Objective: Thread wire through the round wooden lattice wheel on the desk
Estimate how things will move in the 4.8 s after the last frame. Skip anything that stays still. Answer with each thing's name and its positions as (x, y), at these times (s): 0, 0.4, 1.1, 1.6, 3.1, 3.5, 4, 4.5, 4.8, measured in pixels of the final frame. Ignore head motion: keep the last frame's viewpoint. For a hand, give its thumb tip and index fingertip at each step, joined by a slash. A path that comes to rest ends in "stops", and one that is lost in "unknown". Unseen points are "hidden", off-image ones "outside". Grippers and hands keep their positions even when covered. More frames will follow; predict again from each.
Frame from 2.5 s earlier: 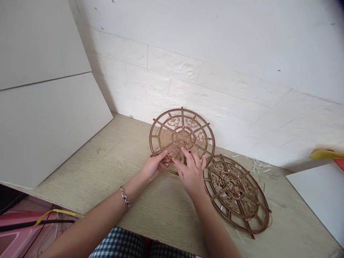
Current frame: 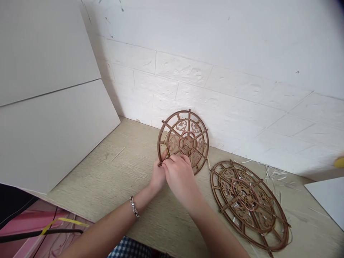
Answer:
round wooden lattice wheel: (185, 143) (183, 142) (184, 140) (185, 135) (184, 140) (184, 143) (188, 152) (191, 162) (189, 166)
left hand: (174, 159)/(175, 154) (170, 161)/(167, 148) (169, 150)/(164, 142) (167, 143)/(162, 133) (161, 142)/(161, 134) (162, 144)/(162, 135) (168, 150)/(168, 141) (170, 154)/(170, 145) (170, 156)/(171, 147)
right hand: (166, 162)/(164, 167) (165, 162)/(161, 166) (190, 162)/(188, 167) (189, 160)/(183, 164) (208, 157)/(206, 161) (213, 150)/(219, 163) (218, 153)/(216, 158) (221, 147)/(221, 155) (215, 149)/(212, 151)

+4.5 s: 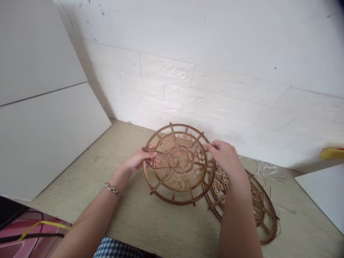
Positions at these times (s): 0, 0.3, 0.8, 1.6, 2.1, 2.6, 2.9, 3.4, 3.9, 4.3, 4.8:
round wooden lattice wheel: (180, 161) (178, 165) (179, 170) (182, 171) (180, 162) (181, 162) (178, 144) (165, 129) (165, 129) (166, 131) (166, 132)
left hand: (158, 154)/(160, 145) (159, 156)/(161, 147) (160, 158)/(164, 149) (165, 160)/(167, 149) (162, 155)/(163, 145) (162, 155)/(163, 152) (159, 147)/(158, 138) (147, 138)/(144, 129) stops
right hand: (208, 145)/(208, 152) (203, 147)/(200, 149) (191, 140)/(188, 140) (183, 140)/(181, 143) (175, 145)/(174, 138) (163, 152)/(160, 154) (166, 155)/(165, 158) (171, 153)/(169, 158) (171, 152)/(169, 157) (171, 154)/(168, 159) (192, 145)/(190, 147)

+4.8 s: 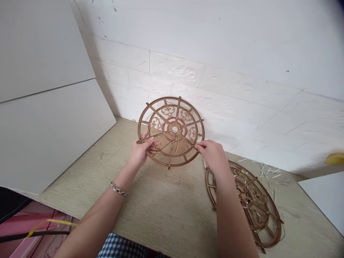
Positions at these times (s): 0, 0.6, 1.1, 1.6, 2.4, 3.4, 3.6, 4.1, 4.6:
round wooden lattice wheel: (173, 131) (176, 135) (183, 152) (179, 150) (178, 157) (177, 172) (179, 177) (181, 184) (181, 184)
left hand: (155, 138)/(151, 129) (159, 140)/(155, 131) (165, 149)/(163, 139) (163, 147)/(161, 137) (162, 149)/(160, 141) (161, 156)/(163, 149) (164, 159)/(166, 152) (166, 163)/(169, 156) (167, 165)/(169, 157)
right hand: (198, 146)/(195, 148) (202, 152)/(198, 156) (209, 150)/(207, 154) (210, 152)/(209, 152) (211, 150)/(207, 154) (202, 151)/(201, 156) (200, 147)/(198, 151) (189, 143)/(186, 145) (188, 143)/(186, 146)

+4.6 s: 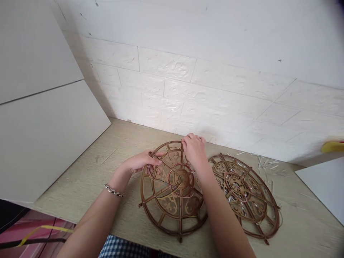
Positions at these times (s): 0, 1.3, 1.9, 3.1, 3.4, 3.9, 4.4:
round wooden lattice wheel: (178, 183) (179, 186) (180, 186) (165, 128) (165, 128) (167, 129) (167, 126)
left hand: (163, 164)/(166, 156) (160, 169)/(161, 168) (159, 169)/(160, 168) (143, 136)/(143, 127) (144, 136)/(144, 127) (146, 137)/(145, 127) (147, 137)/(145, 127)
right hand: (184, 141)/(182, 144) (157, 155)/(155, 159) (157, 157)/(155, 160) (167, 164)/(165, 170) (165, 164)/(162, 167) (168, 164)/(166, 167) (170, 163)/(169, 167)

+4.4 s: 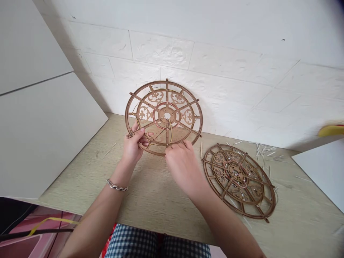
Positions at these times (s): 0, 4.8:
round wooden lattice wheel: (166, 117) (180, 133)
left hand: (146, 129)/(143, 119) (156, 136)/(157, 128)

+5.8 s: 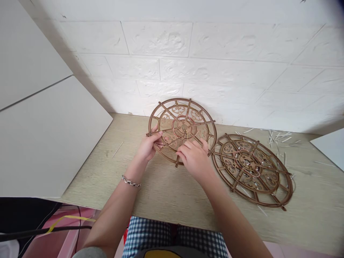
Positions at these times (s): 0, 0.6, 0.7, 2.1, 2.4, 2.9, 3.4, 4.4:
left hand: (163, 133)/(163, 123) (164, 133)/(162, 124) (164, 133)/(162, 124) (162, 132)/(160, 123) (160, 131)/(158, 121) (159, 131)/(158, 120) (159, 131)/(157, 121) (155, 131)/(155, 123)
right hand: (178, 150)/(180, 155) (179, 150)/(181, 155) (178, 152)/(179, 156) (175, 150)/(181, 156) (175, 153)/(182, 158) (177, 158)/(177, 160) (177, 158)/(177, 163) (199, 150)/(197, 153)

